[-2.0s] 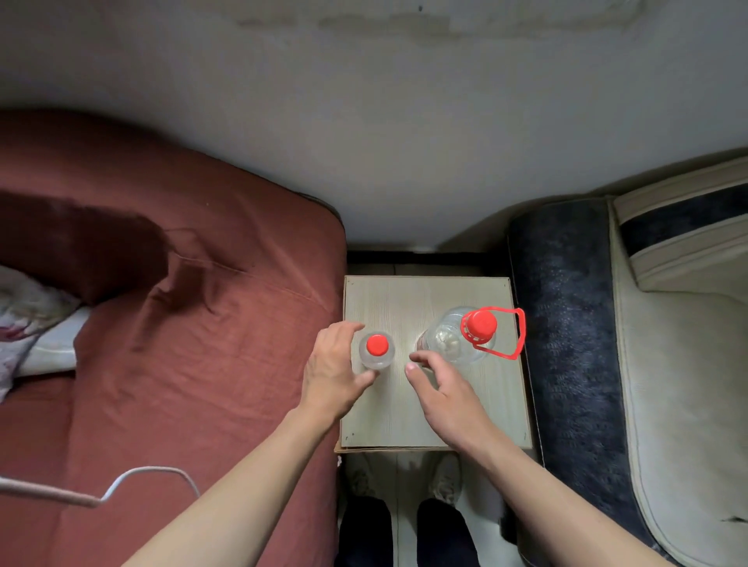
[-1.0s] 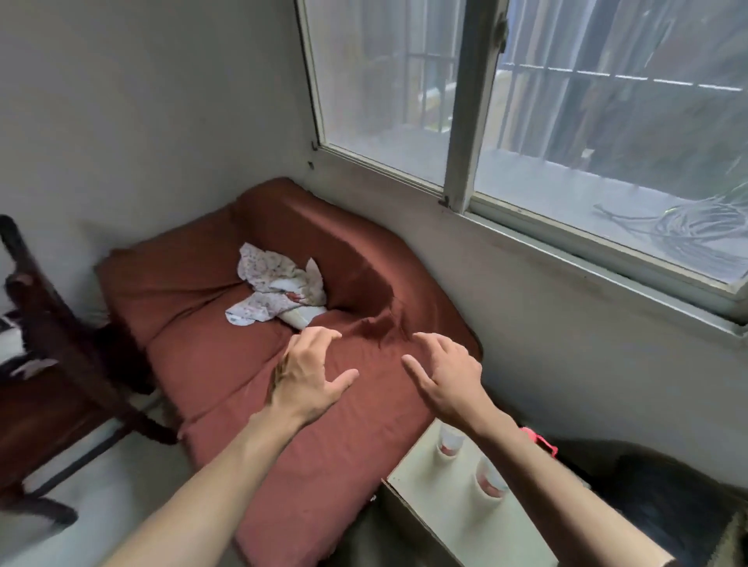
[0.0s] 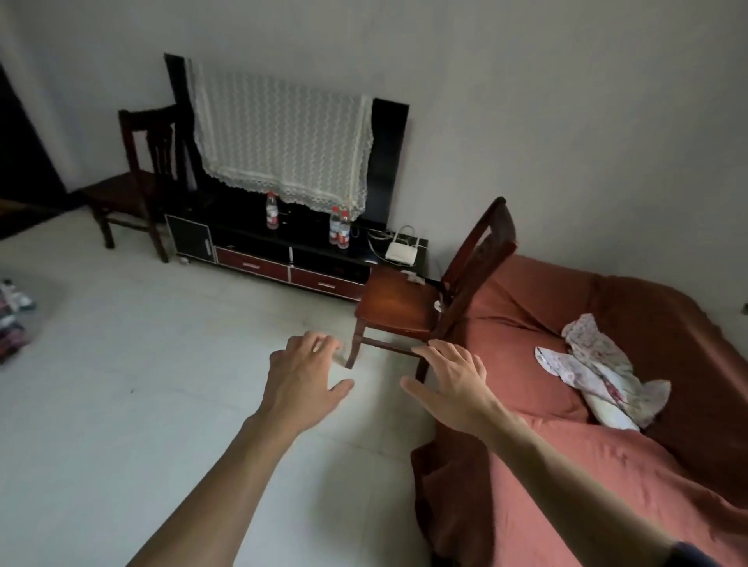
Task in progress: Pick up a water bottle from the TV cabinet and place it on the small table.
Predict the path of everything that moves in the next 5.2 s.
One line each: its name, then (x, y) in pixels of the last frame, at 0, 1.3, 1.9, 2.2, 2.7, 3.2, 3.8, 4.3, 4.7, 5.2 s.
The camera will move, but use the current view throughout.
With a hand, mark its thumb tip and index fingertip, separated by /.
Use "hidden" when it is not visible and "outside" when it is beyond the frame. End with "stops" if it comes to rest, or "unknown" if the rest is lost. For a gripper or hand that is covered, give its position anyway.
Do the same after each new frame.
left hand: (356, 373)/(342, 342) (286, 229)/(280, 207) (265, 183)/(259, 169) (252, 169)/(247, 158) (253, 148)/(248, 139) (262, 142)/(262, 138) (260, 144)/(267, 142) (262, 172)/(270, 171) (263, 196)/(271, 192) (268, 208)/(273, 203)
right hand: (403, 375)/(413, 345) (319, 215)/(329, 211) (289, 171)/(299, 169) (274, 163)/(283, 163) (273, 134)/(281, 143) (276, 137)/(286, 140) (267, 140)/(280, 147) (267, 165)/(279, 175) (268, 188)/(279, 194) (271, 201)/(281, 207)

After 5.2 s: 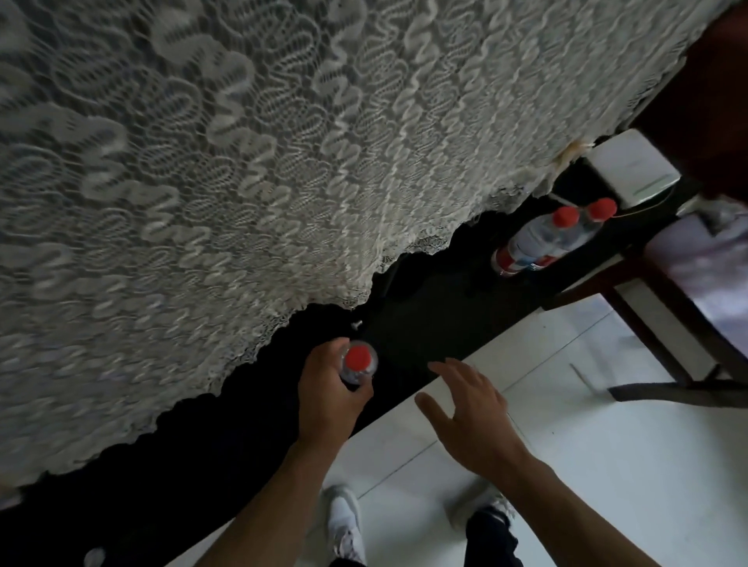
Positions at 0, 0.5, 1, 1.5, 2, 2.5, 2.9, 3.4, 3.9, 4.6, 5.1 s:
small clear water bottle with red cap: (358, 362) (395, 334) (471, 308) hidden hidden hidden hidden hidden hidden hidden hidden
left hand: (368, 381)/(349, 344) (417, 362)/(386, 310) (556, 378)/(470, 199) unknown
right hand: (418, 391)/(429, 356) (469, 360)/(478, 330) (641, 316)/(564, 312) outside/(606, 444) unknown

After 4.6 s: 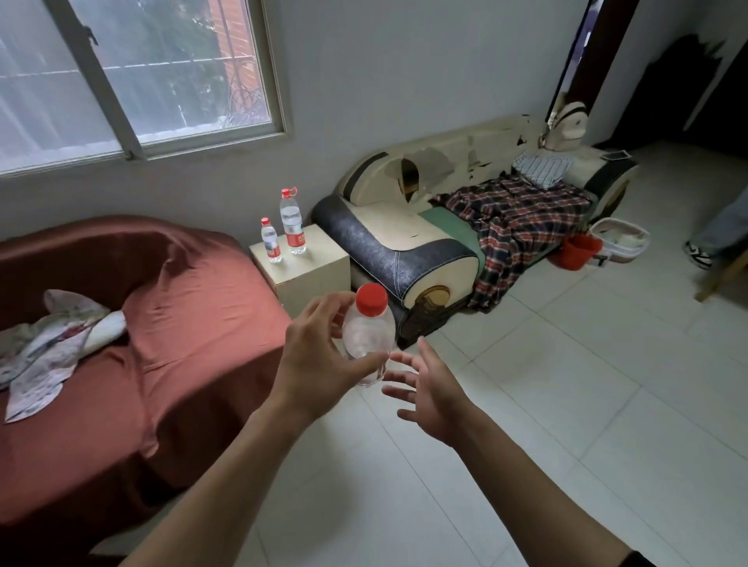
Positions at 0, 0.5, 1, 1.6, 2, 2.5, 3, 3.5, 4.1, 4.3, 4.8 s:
small clear water bottle with red cap: (369, 332) (356, 249) (319, 198) (332, 174) (339, 160) (317, 163) (300, 172) (303, 193) (306, 224) (306, 231) (305, 237)
left hand: (389, 356)/(360, 300) (371, 261)/(352, 226) (328, 207)/(316, 179) (340, 179)/(330, 161) (346, 164)/(335, 146) (324, 163)/(313, 154) (307, 170)/(295, 164) (310, 193)/(299, 185) (312, 224)/(302, 217) (311, 232)/(301, 226) (310, 235)/(297, 230)
right hand: (418, 341)/(387, 358) (400, 267)/(377, 286) (365, 217)/(343, 236) (363, 192)/(346, 209) (362, 181)/(351, 199) (344, 179)/(334, 197) (322, 185)/(315, 200) (322, 192)/(320, 203) (321, 207)/(320, 211) stops

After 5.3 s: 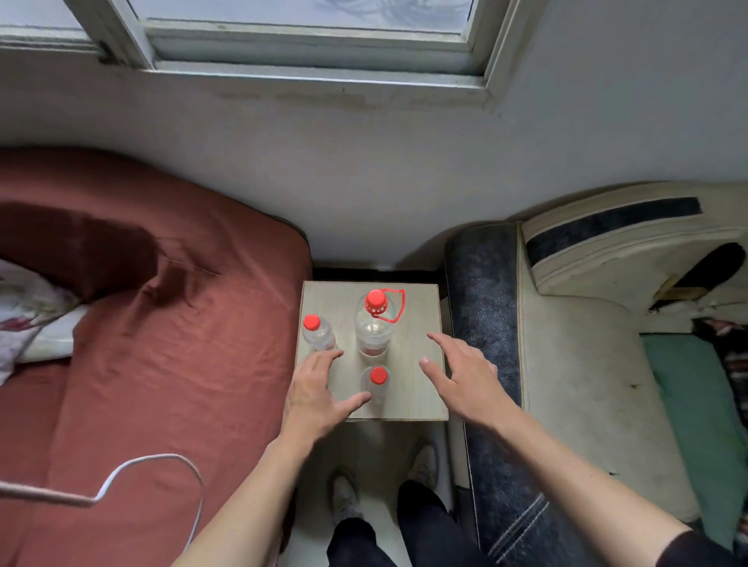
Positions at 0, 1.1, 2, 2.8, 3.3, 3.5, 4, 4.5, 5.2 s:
left hand: (368, 397)/(341, 354) (347, 450)/(293, 384) unknown
right hand: (424, 356)/(429, 329) (397, 397)/(389, 339) unknown

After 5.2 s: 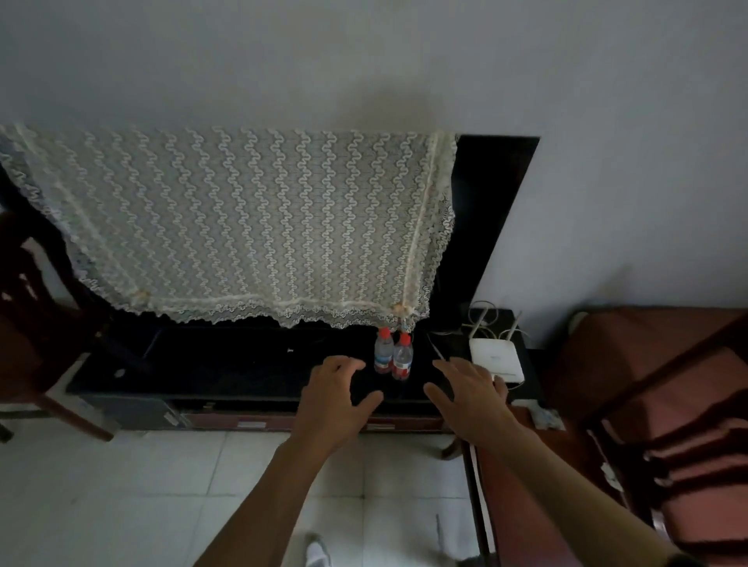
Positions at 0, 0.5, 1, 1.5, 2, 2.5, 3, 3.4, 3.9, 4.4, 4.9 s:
small clear water bottle with red cap: (383, 352) (383, 352) (383, 352) (383, 352) (383, 352) (382, 351) (381, 317) (425, 253) (440, 230) (493, 290) outside
left hand: (380, 391)/(363, 361) (352, 321)/(343, 304) (379, 303)/(372, 292) (378, 319)/(376, 309) (381, 353)/(386, 333) (381, 355)/(382, 339) (385, 316)/(383, 304) (424, 250)/(426, 234) (432, 228)/(441, 204) (471, 298)/(501, 262) outside
right hand: (426, 382)/(435, 358) (395, 323)/(407, 311) (418, 313)/(430, 309) (411, 330)/(426, 328) (396, 358)/(411, 358) (396, 372)/(410, 374) (412, 328)/(425, 344) (456, 296)/(448, 308) (493, 277)/(472, 286) (542, 363)/(510, 356) outside

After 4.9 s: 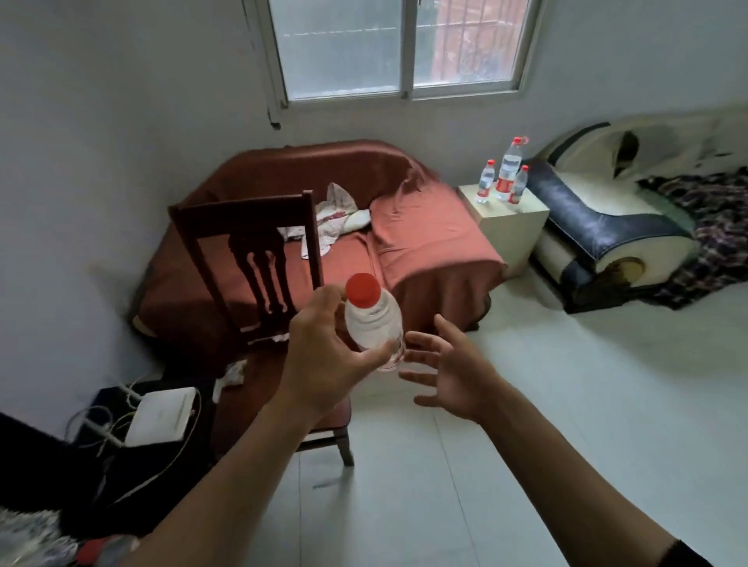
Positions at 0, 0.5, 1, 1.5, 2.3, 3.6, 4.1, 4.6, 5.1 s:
small clear water bottle with red cap: (373, 323) (600, 280) (628, 216) (633, 179) (662, 124) (589, 73) (560, 65) (536, 69) (520, 96)
left hand: (402, 339)/(364, 296) (624, 300)/(592, 247) (646, 232)/(625, 196) (648, 190)/(632, 165) (672, 131)/(658, 112) (594, 77)/(585, 68) (565, 69)/(557, 59) (542, 71)/(533, 65) (525, 100)/(519, 93)
right hand: (432, 319)/(402, 340) (629, 308)/(581, 318) (660, 250)/(619, 264) (663, 214)/(629, 230) (682, 152)/(652, 168) (601, 94)/(585, 111) (571, 83)/(557, 99) (544, 87)/(533, 102) (525, 117)/(518, 129)

